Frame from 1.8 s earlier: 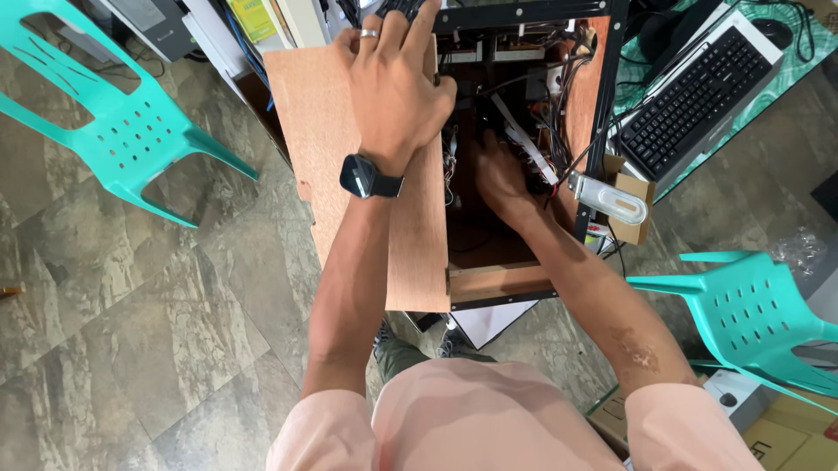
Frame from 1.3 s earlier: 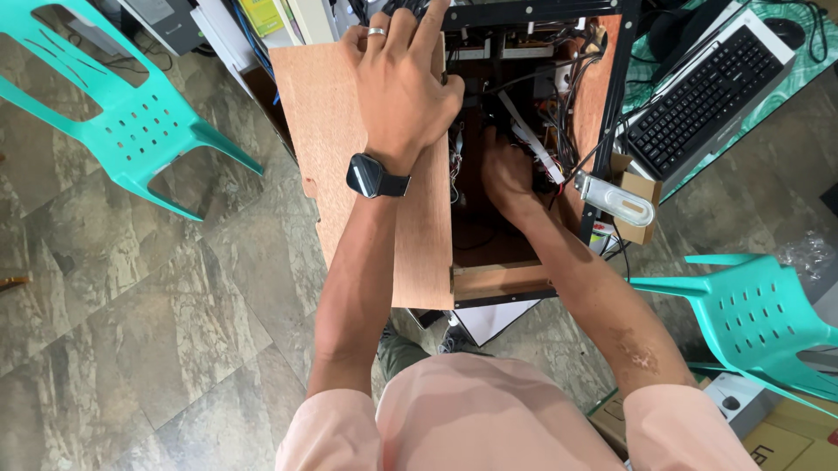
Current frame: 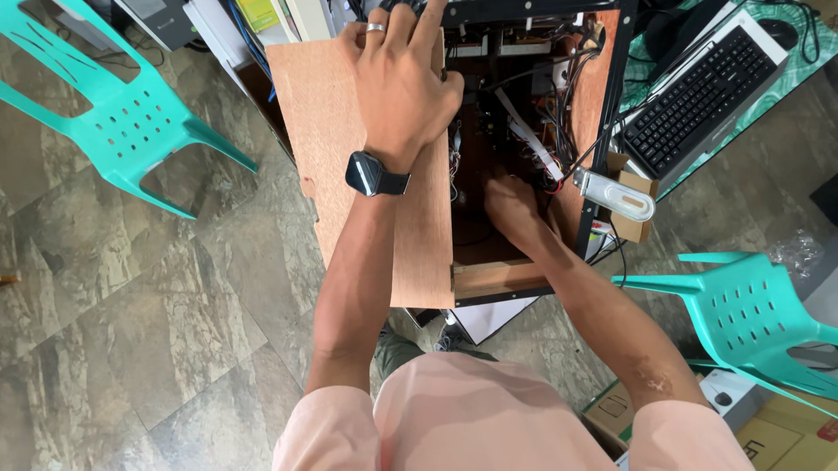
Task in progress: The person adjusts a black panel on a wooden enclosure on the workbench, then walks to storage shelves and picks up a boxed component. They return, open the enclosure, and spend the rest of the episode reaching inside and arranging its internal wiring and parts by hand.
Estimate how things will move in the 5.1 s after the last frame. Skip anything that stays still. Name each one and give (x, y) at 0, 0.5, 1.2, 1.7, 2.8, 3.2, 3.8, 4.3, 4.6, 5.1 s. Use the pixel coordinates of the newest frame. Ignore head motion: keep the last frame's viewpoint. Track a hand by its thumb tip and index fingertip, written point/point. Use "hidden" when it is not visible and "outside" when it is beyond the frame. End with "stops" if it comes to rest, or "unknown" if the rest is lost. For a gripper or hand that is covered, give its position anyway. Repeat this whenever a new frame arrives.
right hand: (491, 186)/(484, 175) (496, 150)/(493, 147) (503, 149)/(497, 142) (495, 155)/(488, 139) (493, 144)/(495, 128) (496, 149)/(493, 129) (497, 99)/(494, 84) (498, 88)/(490, 78) (494, 80)/(494, 89) (483, 101)/(487, 79)

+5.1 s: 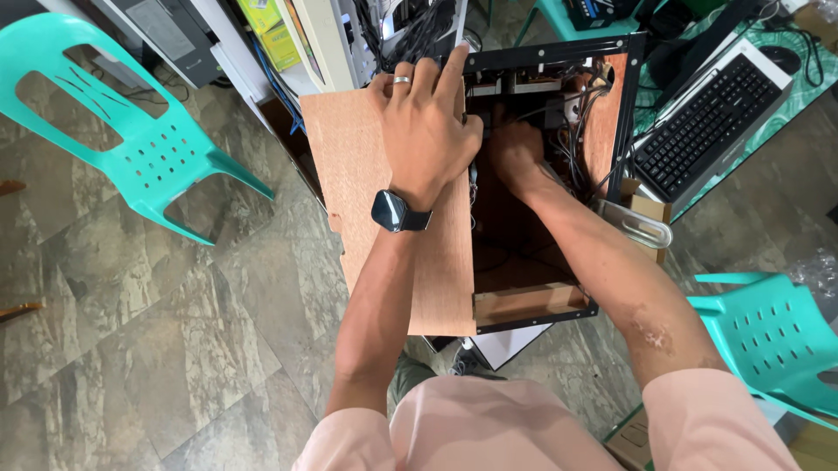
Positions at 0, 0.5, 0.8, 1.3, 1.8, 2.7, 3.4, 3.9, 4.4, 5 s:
wired circuit board with white strip: (549, 173) (549, 174) (545, 166) (542, 164) (543, 162) (547, 162) (553, 157) (552, 157) (557, 158) (547, 161)
right hand: (493, 135)/(497, 114) (495, 139)/(496, 131) (493, 163)/(498, 154) (499, 177)/(508, 173) (511, 176)/(521, 136) (515, 176)/(523, 165) (510, 157)/(511, 158) (508, 152)/(514, 151) (521, 159)/(526, 159) (522, 222)/(522, 226)

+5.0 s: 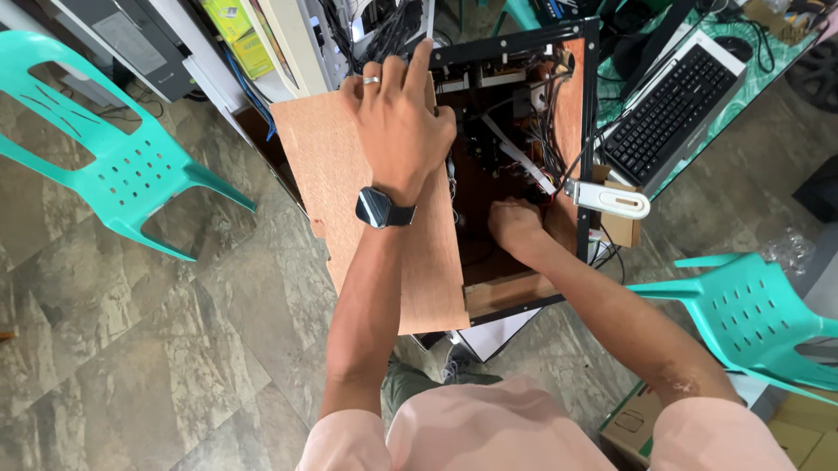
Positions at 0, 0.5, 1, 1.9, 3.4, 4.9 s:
plywood enclosure door panel: (378, 212) (371, 201) (369, 196) (366, 201) (379, 211) (376, 213)
wired circuit board with white strip: (519, 154) (510, 150) (500, 152) (495, 152) (508, 160) (505, 164)
left hand: (430, 106)/(422, 42) (425, 91)/(410, 23) (417, 92)/(403, 24) (414, 96)/(397, 24) (425, 117)/(415, 45) (424, 117)/(416, 52)
right hand: (499, 215)/(499, 220) (484, 200)/(484, 193) (496, 185)/(494, 178) (494, 187)/(492, 179) (507, 167)/(509, 163) (512, 173)/(509, 166)

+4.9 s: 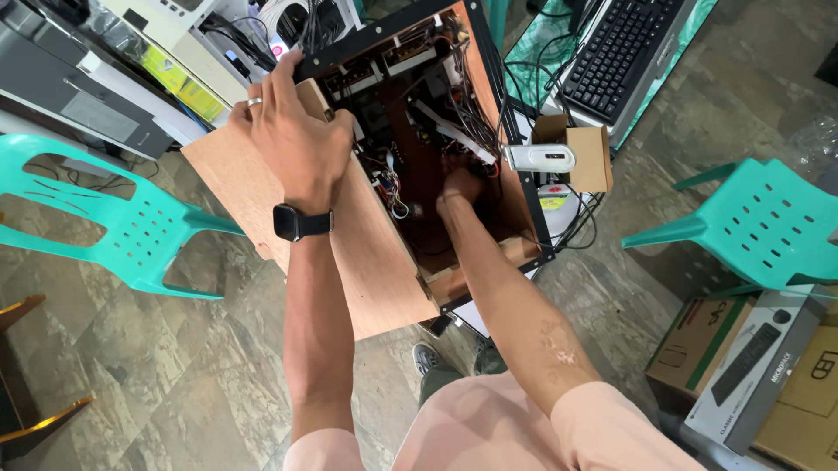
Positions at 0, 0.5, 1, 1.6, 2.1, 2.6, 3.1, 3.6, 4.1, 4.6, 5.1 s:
plywood enclosure door panel: (314, 222) (319, 217) (322, 218) (321, 216) (325, 215) (329, 211) (331, 210) (323, 204) (332, 209) stops
wired circuit board with white strip: (454, 133) (460, 129) (461, 126) (466, 126) (469, 122) (482, 126) (488, 127) (488, 130) (485, 127) stops
left hand: (334, 116)/(298, 56) (342, 111)/(308, 54) (343, 114)/(306, 55) (346, 109)/(311, 51) (351, 105)/(315, 48) (365, 103)/(333, 42) (363, 102)/(335, 40) (361, 98)/(335, 35) (363, 95)/(338, 37) (359, 94)/(333, 36) (358, 98)/(331, 37)
right hand: (464, 140)/(459, 134) (457, 124)/(467, 123) (459, 125)/(472, 122) (456, 120)/(464, 128) (462, 122)/(462, 124) (494, 129)/(476, 123) (499, 128)/(492, 128) (474, 150)/(480, 137) (475, 175)/(478, 165) (483, 177)/(493, 175) (476, 163)/(485, 155)

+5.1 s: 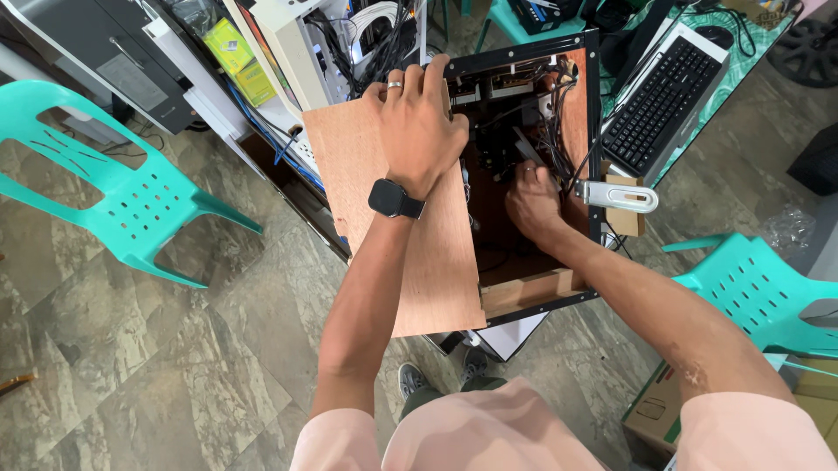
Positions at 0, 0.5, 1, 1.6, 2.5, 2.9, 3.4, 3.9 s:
left hand: (448, 116)/(444, 58) (442, 119)/(438, 60) (442, 112)/(435, 58) (439, 112)/(438, 71) stops
right hand: (517, 195)/(526, 190) (512, 180)/(517, 167) (515, 189)/(523, 183) (516, 184)/(519, 176) (510, 175)/(516, 166) (507, 174)/(515, 163) (508, 177)/(516, 167) (508, 178)/(513, 177)

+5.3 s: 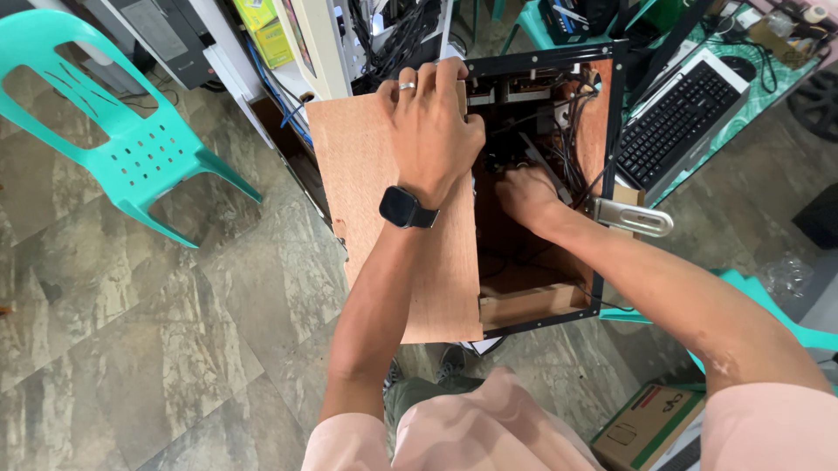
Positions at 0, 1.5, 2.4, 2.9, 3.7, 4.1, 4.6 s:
plywood enclosure door panel: (401, 216) (417, 220) (419, 223) (418, 222) (411, 234) (411, 240) (412, 241)
wired circuit board with white strip: (541, 161) (566, 165) (564, 169) (561, 173) (534, 154) (527, 157) (535, 161)
left hand: (458, 112)/(460, 76) (471, 111)/(472, 73) (469, 109)/(470, 73) (467, 115)/(469, 75) (436, 117)/(434, 81) (441, 125)/(434, 89) (447, 126)/(435, 90)
right hand: (506, 193)/(512, 198) (537, 153)/(533, 150) (528, 144)/(525, 142) (534, 146)/(531, 139) (495, 139)/(496, 132) (493, 134)/(491, 131) (493, 136)/(496, 145)

